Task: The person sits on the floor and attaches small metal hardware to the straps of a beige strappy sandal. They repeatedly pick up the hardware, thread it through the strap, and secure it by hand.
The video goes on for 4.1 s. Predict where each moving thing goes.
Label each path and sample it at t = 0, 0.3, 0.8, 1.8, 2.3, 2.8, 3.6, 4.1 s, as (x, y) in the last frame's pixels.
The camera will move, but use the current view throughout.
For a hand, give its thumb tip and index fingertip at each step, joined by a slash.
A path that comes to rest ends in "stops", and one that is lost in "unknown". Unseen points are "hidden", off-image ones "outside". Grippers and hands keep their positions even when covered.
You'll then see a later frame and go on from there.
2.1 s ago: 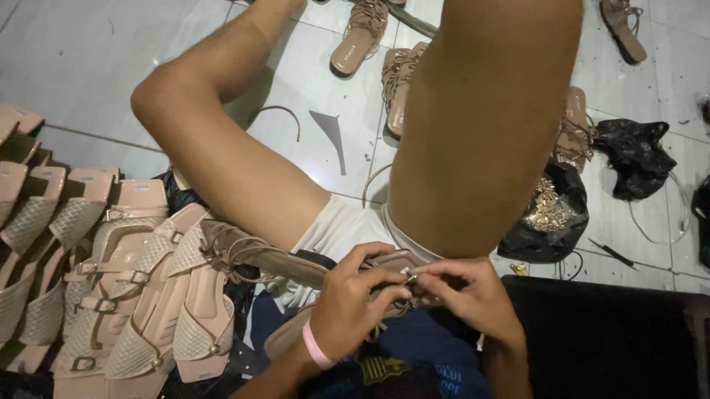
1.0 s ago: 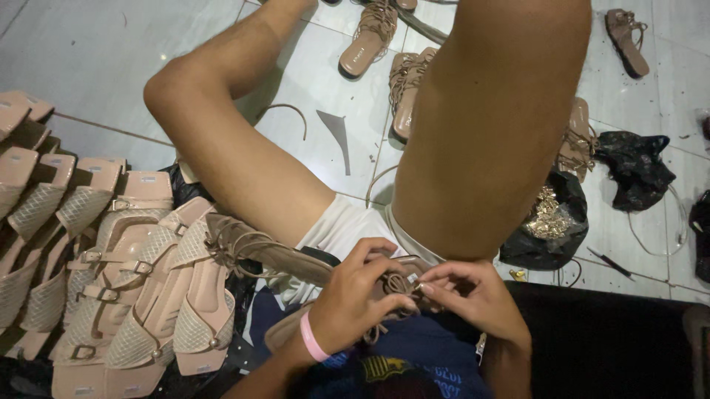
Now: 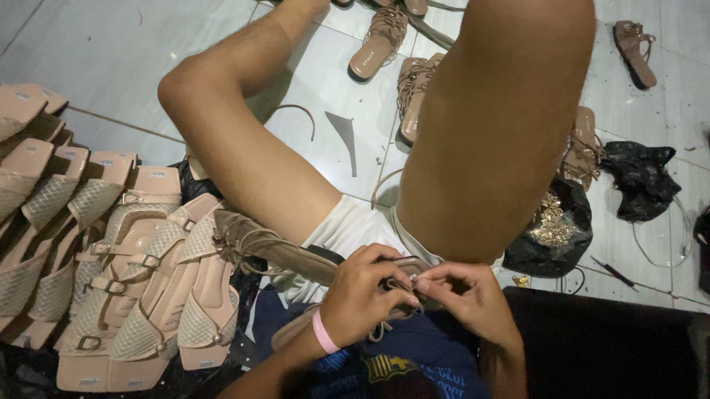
beige strappy sandal with bows: (377, 301) (372, 304) (372, 288) (348, 299) (383, 284) (447, 257) (427, 256) (423, 258)
small gold metal strap tip: (414, 282) (410, 282) (405, 277) (393, 265) (419, 247) (425, 209) (418, 228) (420, 223)
left hand: (414, 299)/(405, 283) (408, 299)/(397, 282) (404, 304)/(406, 270) (380, 272)/(388, 263) (407, 250)/(411, 241) (415, 218)/(422, 207) (400, 230)/(409, 213) (402, 226)/(408, 218)
right hand: (423, 286)/(417, 280) (419, 287)/(412, 286) (431, 275)/(421, 259) (405, 305)/(404, 266) (441, 268)/(445, 247) (479, 210)/(486, 191) (428, 240)/(440, 224) (427, 230)/(441, 217)

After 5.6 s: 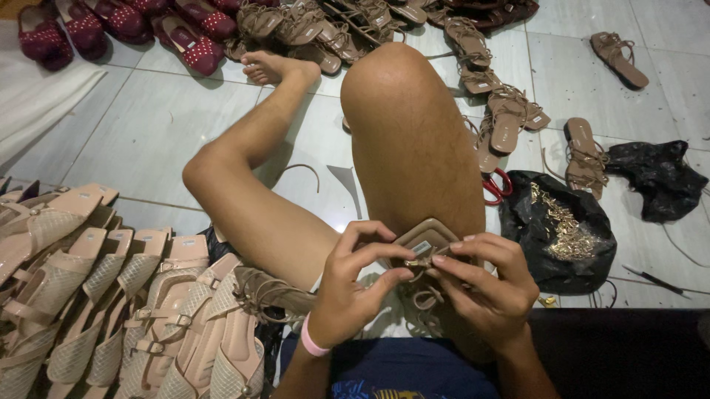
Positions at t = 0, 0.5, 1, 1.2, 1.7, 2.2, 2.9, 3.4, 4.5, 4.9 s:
beige strappy sandal with bows: (433, 297) (427, 298) (425, 301) (426, 302) (425, 302) (428, 296) (436, 300) (447, 300) (450, 302) (453, 299)
small gold metal strap tip: (415, 264) (406, 271) (407, 273) (407, 274) (408, 280) (417, 281) (425, 279) (435, 280) stops
left hand: (408, 276)/(408, 255) (396, 277)/(401, 266) (404, 277)/(405, 269) (403, 280)/(403, 270) (405, 281)/(406, 276) (412, 282)/(405, 288) (419, 287)/(421, 280) (422, 286)/(430, 282) (426, 280)/(423, 272) (428, 274)/(426, 272)
right hand: (431, 269)/(439, 256) (424, 283)/(423, 266) (427, 286)/(426, 267) (425, 286)/(426, 268) (426, 282)/(427, 268) (438, 279)/(431, 262) (441, 288)/(441, 265) (447, 284)/(448, 264) (463, 281)/(451, 269) (461, 280)/(451, 268)

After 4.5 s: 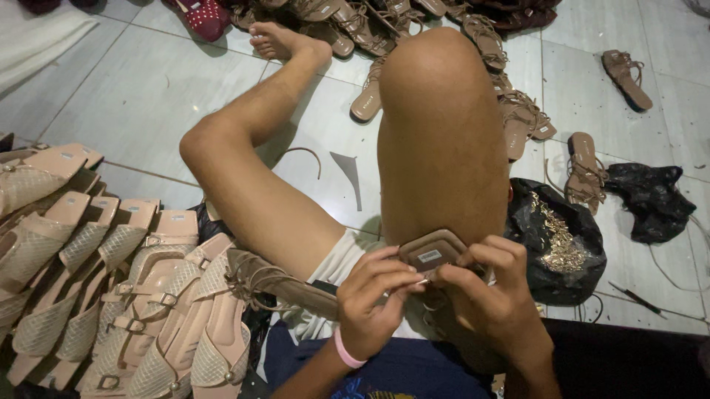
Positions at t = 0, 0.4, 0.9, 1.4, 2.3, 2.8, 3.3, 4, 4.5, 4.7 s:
beige strappy sandal with bows: (439, 304) (442, 301) (443, 300) (446, 300) (450, 299) (450, 300) (450, 299) (453, 299) (447, 301) (442, 302)
small gold metal strap tip: (424, 282) (427, 279) (429, 274) (433, 275) (440, 276) (439, 276) (438, 276) (442, 278) hidden hidden
left hand: (417, 280)/(416, 272) (420, 274)/(418, 272) (422, 270)/(419, 270) (424, 271)/(422, 271) (421, 273)/(428, 268) (424, 274)/(429, 269) (427, 273)/(428, 269) (434, 279)/(431, 273) (425, 292)/(430, 277) (415, 282)/(419, 273)
right hand: (453, 284)/(443, 271) (450, 283)/(444, 270) (446, 276)/(449, 266) (446, 278)/(449, 264) (461, 278)/(458, 266) (453, 281)/(456, 264) (458, 277)/(453, 264) (463, 273)/(455, 266) (446, 279)/(448, 264) (444, 284)/(446, 268)

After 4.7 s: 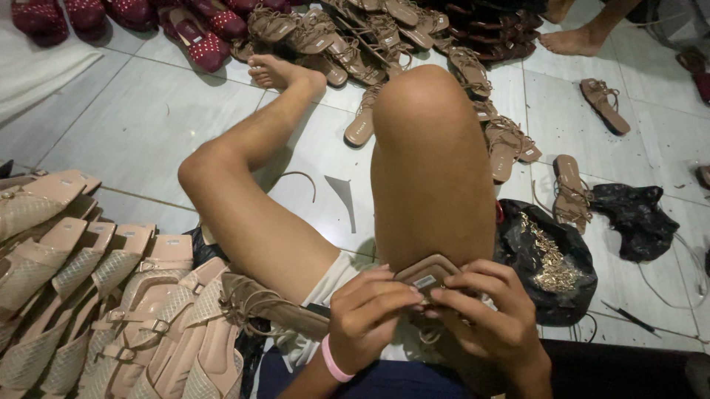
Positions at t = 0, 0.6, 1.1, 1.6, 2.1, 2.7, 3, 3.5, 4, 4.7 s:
beige strappy sandal with bows: (437, 324) (432, 317) (426, 318) (423, 319) (421, 320) (420, 323) (424, 322) stops
left hand: (410, 304)/(413, 294) (405, 298)/(412, 293) (403, 314)/(397, 288) (399, 318)/(397, 299) (392, 307)/(393, 299) (398, 318)/(395, 301) (406, 322)/(394, 298) stops
right hand: (439, 305)/(440, 289) (436, 295)/(433, 285) (423, 303)/(427, 290) (419, 303)/(422, 291) (417, 302)/(415, 292) (414, 303)/(414, 296) (408, 304)/(418, 295) (414, 305)/(420, 296) stops

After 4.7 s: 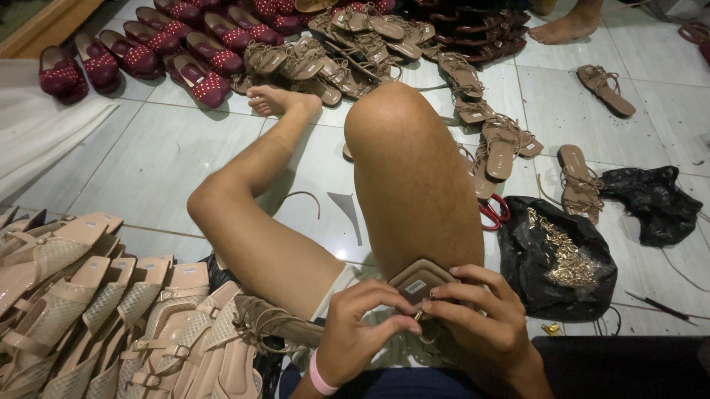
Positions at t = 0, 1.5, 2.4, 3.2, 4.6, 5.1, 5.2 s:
beige strappy sandal with bows: (439, 329) (438, 329) (438, 329) (438, 331) (409, 315) (391, 273) (393, 271)
left hand: (418, 327)/(407, 311) (417, 324)/(411, 309) (419, 327)/(409, 309) (407, 331)/(400, 312) (387, 322)/(388, 310) unknown
right hand: (426, 312)/(431, 301) (426, 308)/(429, 299) (428, 307)/(431, 301) (434, 305)/(433, 299) (420, 317)/(416, 302) (413, 303)/(406, 293) (416, 299)/(409, 288)

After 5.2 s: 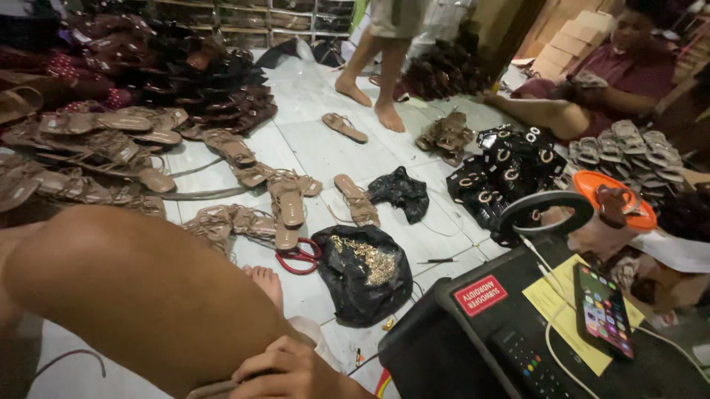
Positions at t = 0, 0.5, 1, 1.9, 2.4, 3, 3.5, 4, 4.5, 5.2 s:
beige strappy sandal with bows: (213, 390) outside outside outside outside outside outside outside (289, 369) (311, 351)
small gold metal strap tip: hidden hidden outside outside outside outside outside outside (232, 363) (318, 301)
right hand: outside/(239, 396) outside outside outside outside/(226, 398) outside/(224, 398) (308, 254)/(309, 244) (338, 259)/(340, 248) (325, 256)/(331, 252) (345, 275)/(342, 269)

